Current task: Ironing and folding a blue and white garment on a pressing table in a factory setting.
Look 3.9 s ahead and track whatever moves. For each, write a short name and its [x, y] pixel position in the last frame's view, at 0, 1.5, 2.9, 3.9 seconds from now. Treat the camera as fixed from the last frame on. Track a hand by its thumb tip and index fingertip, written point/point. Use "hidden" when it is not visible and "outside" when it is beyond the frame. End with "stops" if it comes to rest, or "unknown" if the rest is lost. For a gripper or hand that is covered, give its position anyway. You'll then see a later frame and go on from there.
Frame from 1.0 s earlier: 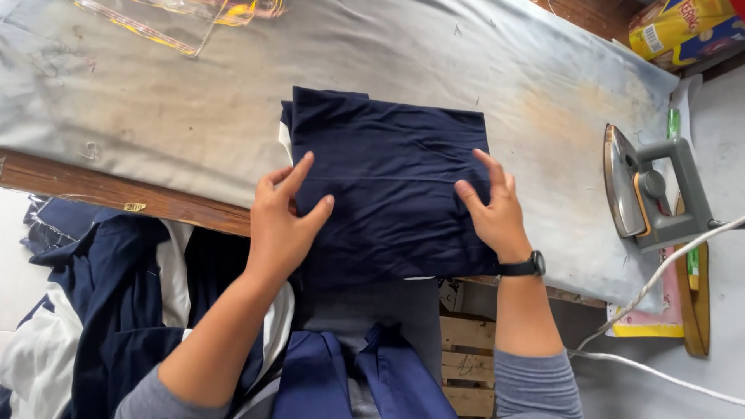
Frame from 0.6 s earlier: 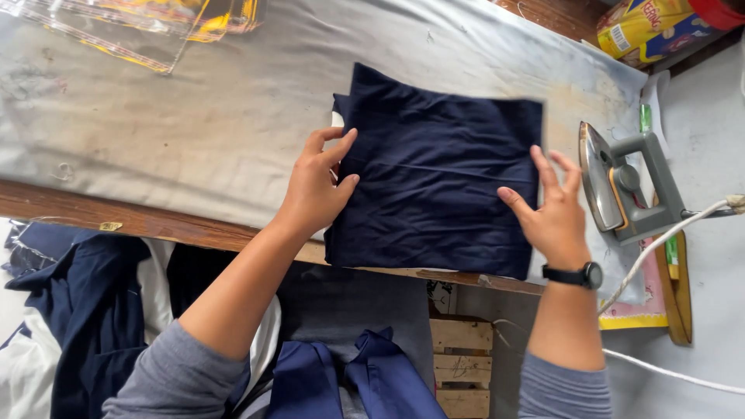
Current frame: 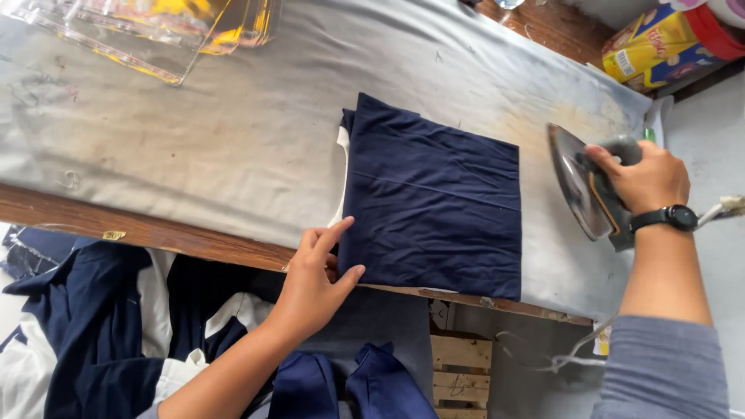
grey electric iron: [596, 186] [399, 173] [480, 237] [474, 147]
left hand: [360, 267]/[352, 217] [345, 269]/[343, 258] [359, 120]/[361, 91] [357, 116]/[353, 103]
right hand: [588, 150]/[623, 169] [385, 160]/[435, 146] [473, 231]/[522, 237] [463, 116]/[503, 125]

